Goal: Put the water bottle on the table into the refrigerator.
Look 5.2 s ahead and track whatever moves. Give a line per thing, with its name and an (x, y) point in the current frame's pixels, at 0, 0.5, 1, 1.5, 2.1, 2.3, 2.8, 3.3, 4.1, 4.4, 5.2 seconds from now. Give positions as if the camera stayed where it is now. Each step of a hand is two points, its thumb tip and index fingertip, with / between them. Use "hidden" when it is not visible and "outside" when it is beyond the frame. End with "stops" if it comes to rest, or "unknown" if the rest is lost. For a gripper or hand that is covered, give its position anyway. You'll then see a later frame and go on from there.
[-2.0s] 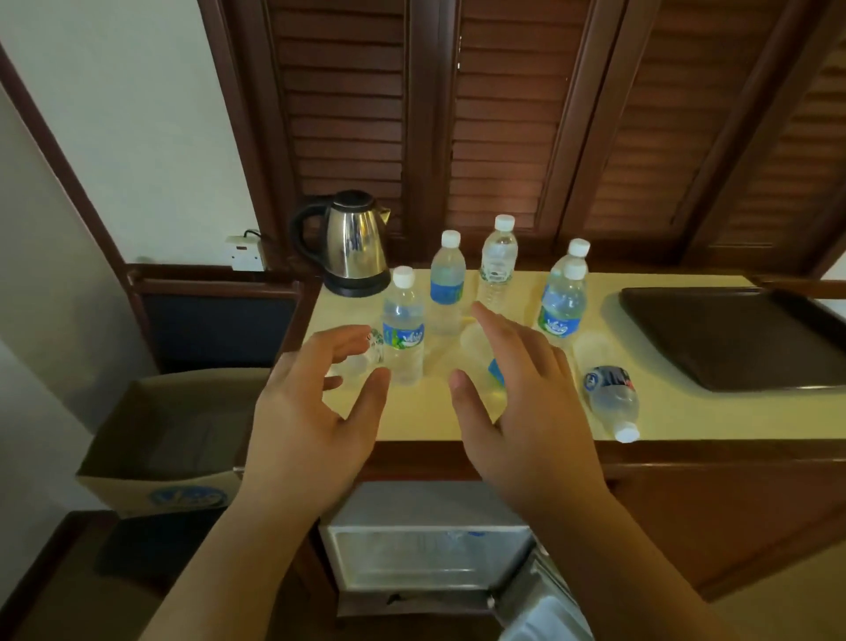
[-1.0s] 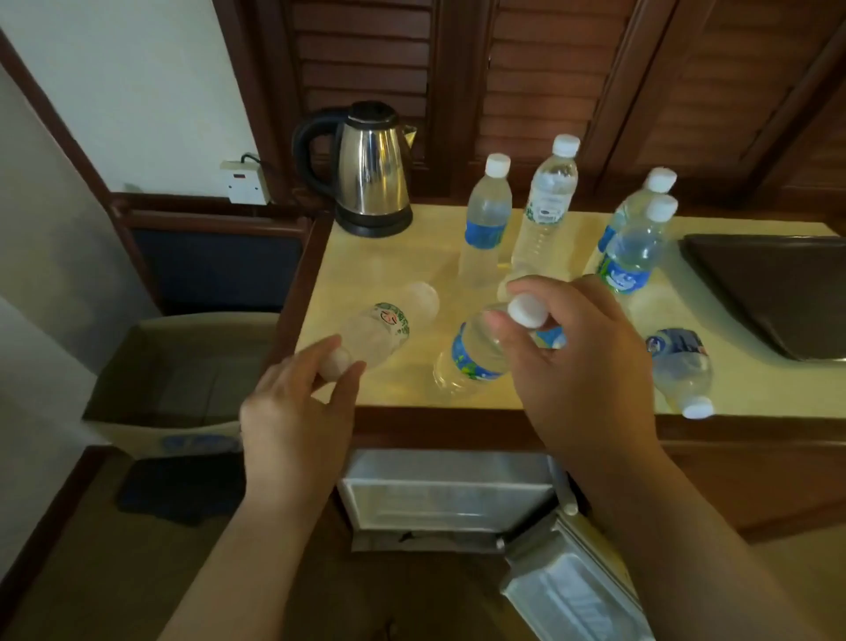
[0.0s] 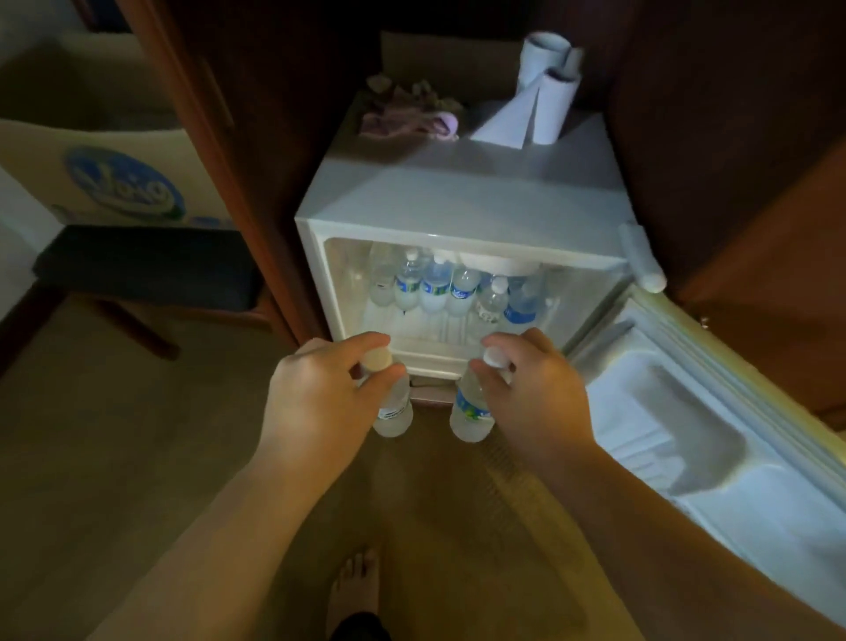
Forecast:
water bottle with white and green label: (390, 400) (390, 354) (391, 342) (417, 304) (432, 307) (432, 309) (428, 302) stops
water bottle with blue and green label: (475, 400) (448, 321) (449, 314) (453, 298) stops
left hand: (397, 372)/(387, 335) (396, 330)/(388, 310) (399, 314)/(394, 297) (424, 282)/(420, 269) (443, 280)/(440, 266) (445, 288)/(437, 258) (427, 299)/(415, 271) outside unknown
right hand: (478, 361)/(483, 345) (456, 305)/(460, 294) (457, 298)/(455, 285) (471, 312)/(464, 289) (501, 231)/(506, 207) (502, 230)/(501, 208) (499, 233)/(499, 209) outside outside outside unknown

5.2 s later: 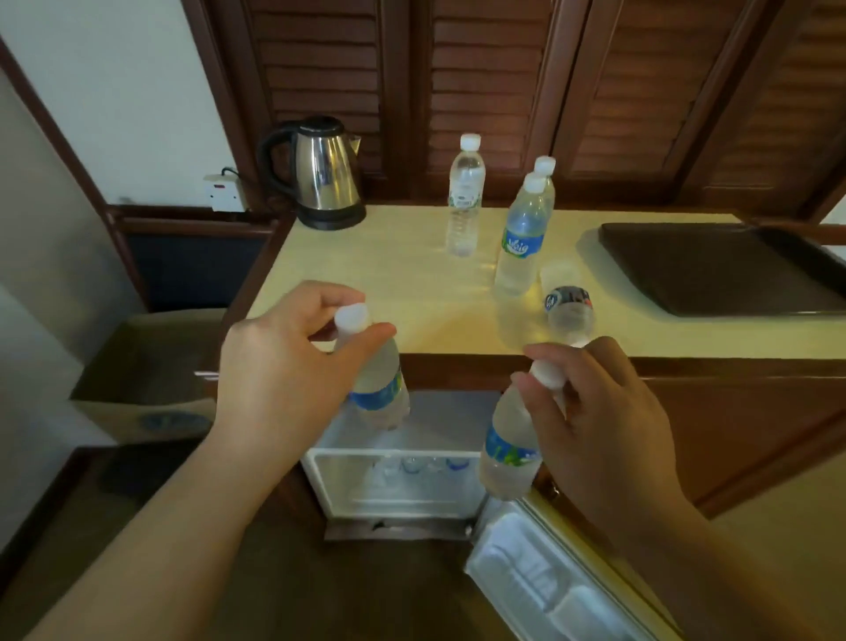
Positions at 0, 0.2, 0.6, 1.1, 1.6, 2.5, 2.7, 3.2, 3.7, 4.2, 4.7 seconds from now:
water bottle with blue and green label: (375, 377) (365, 524) (344, 594) (324, 568) (328, 547) (321, 534) (331, 517) (353, 474) (354, 455) (351, 459) (348, 462)
water bottle with blue and green label: (516, 436) (497, 541) (426, 593) (374, 527) (364, 473) (372, 462) stops
left hand: (385, 326)/(357, 295) (373, 495)/(352, 458) (351, 588)/(334, 559) (323, 557)/(312, 544) (323, 536)/(314, 525) (319, 530)/(313, 519) (329, 517)/(324, 508) (353, 476)/(349, 467) (345, 464)/(353, 454) (347, 458)/(351, 444) (347, 526)/(338, 507)
right hand: (527, 380)/(533, 353) (497, 495)/(498, 469) (414, 570)/(420, 538) (366, 516)/(370, 503) (358, 469)/(359, 462) (376, 462)/(368, 446) (363, 465)/(363, 455) (382, 448)/(386, 432) (381, 446)/(383, 425) (382, 445)/(384, 424) (398, 482)/(393, 463)

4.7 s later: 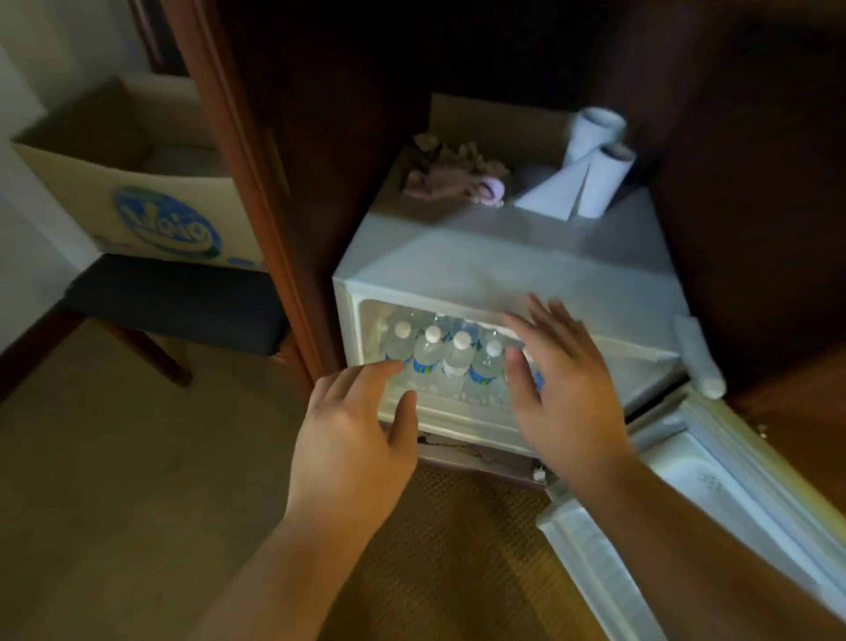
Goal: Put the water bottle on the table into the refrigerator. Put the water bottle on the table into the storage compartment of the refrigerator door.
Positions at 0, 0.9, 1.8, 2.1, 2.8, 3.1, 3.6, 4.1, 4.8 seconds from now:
water bottle with white and green label: hidden hidden outside hidden outside (667, 581) (630, 636) outside outside

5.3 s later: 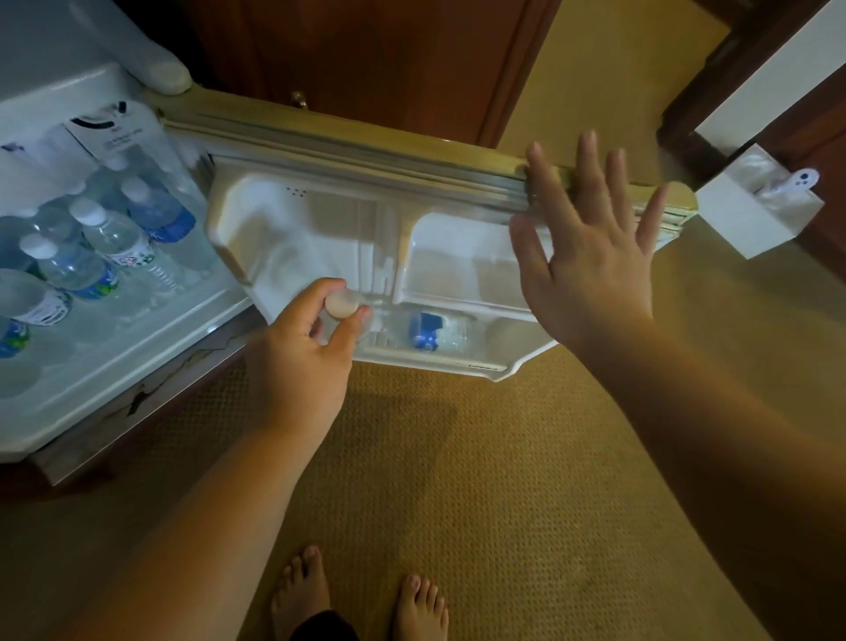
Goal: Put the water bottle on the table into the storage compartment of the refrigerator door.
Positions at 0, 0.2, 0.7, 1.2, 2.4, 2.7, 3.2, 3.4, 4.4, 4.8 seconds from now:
water bottle with white and green label: (357, 321) (365, 304) (318, 317) (230, 429) (193, 436) (247, 432) (327, 435) (336, 434) (333, 322) (366, 297)
water bottle with blue and green label: (430, 332) (430, 332) (430, 332) (430, 332) (408, 350) (453, 343) (484, 344) (490, 338) stops
left hand: (366, 308)/(351, 297) (372, 293)/(358, 286) (322, 313)/(310, 299) (282, 412)/(266, 389) (270, 447)/(250, 414) (286, 439)/(267, 409) (327, 441)/(311, 410) (332, 439)/(315, 407) (348, 290)/(337, 280) (371, 277)/(355, 263)
right hand: (528, 213)/(547, 145) (522, 211)/(535, 147) (502, 246)/(529, 169) (379, 367)/(368, 342) (447, 357)/(427, 332) (476, 357)/(468, 334) (507, 339)/(517, 335) (514, 329)/(528, 325) (486, 320)/(489, 298) (483, 180)/(490, 134)

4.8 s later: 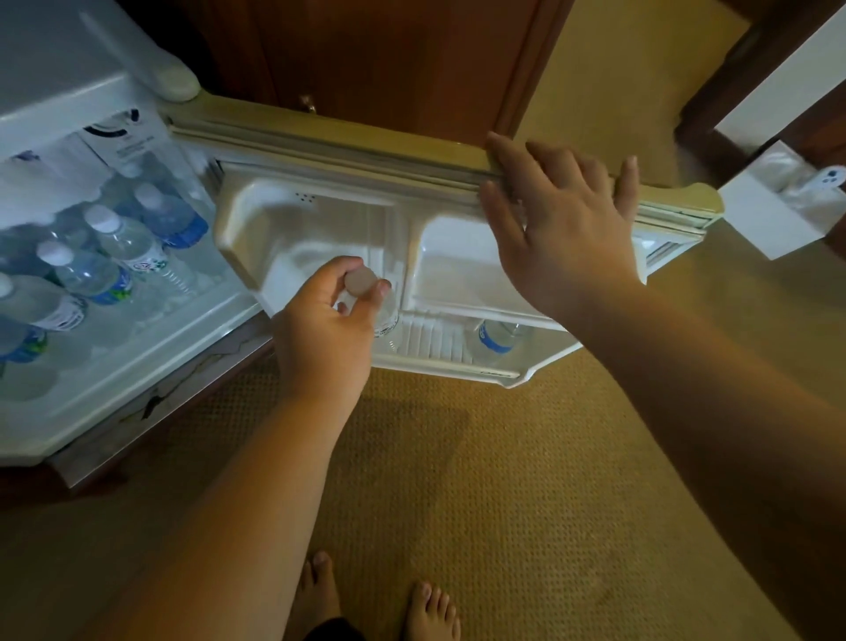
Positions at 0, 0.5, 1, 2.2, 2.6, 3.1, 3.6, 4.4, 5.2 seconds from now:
water bottle with white and green label: (375, 304) (386, 317) (399, 320) (453, 336) stops
white mini refrigerator door: (443, 244) (445, 244) (445, 238) (449, 245) (405, 271) stops
left hand: (382, 282)/(365, 268) (408, 310)/(388, 292) (430, 311)/(395, 293) (429, 375)/(397, 352) unknown

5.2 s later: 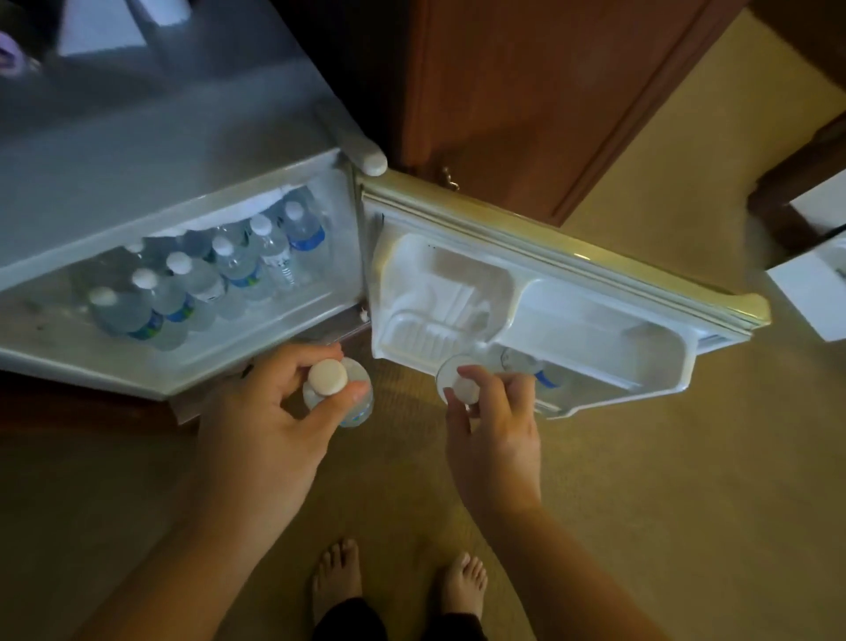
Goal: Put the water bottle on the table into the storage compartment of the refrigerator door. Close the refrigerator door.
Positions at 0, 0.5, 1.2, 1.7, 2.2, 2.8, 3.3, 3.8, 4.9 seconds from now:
water bottle with blue and green label: (341, 393) (344, 396) (368, 366) (407, 330) (431, 316) (429, 319) (415, 332) (415, 332) hidden
water bottle with dark blue label: (459, 381) (456, 354) (452, 338) stops
white mini refrigerator door: (545, 304) (545, 304) (545, 304) (545, 304) (540, 304) (543, 305) (540, 309) (504, 332) (388, 403)
left hand: (362, 395)/(346, 360) (360, 398)/(347, 370) (377, 355)/(365, 331) (430, 323)/(416, 303) (451, 310)/(444, 299) (437, 322)/(437, 312) (427, 364)/(414, 335) (32, 264)/outside (28, 316)/outside
right hand: (454, 401)/(465, 375) (456, 368)/(456, 349) (459, 358)/(461, 313) (485, 342)/(485, 312) (532, 237)/(542, 215) (530, 233)/(540, 211) (531, 238)/(540, 214) (528, 268)/(529, 235) (362, 379)/(387, 328)

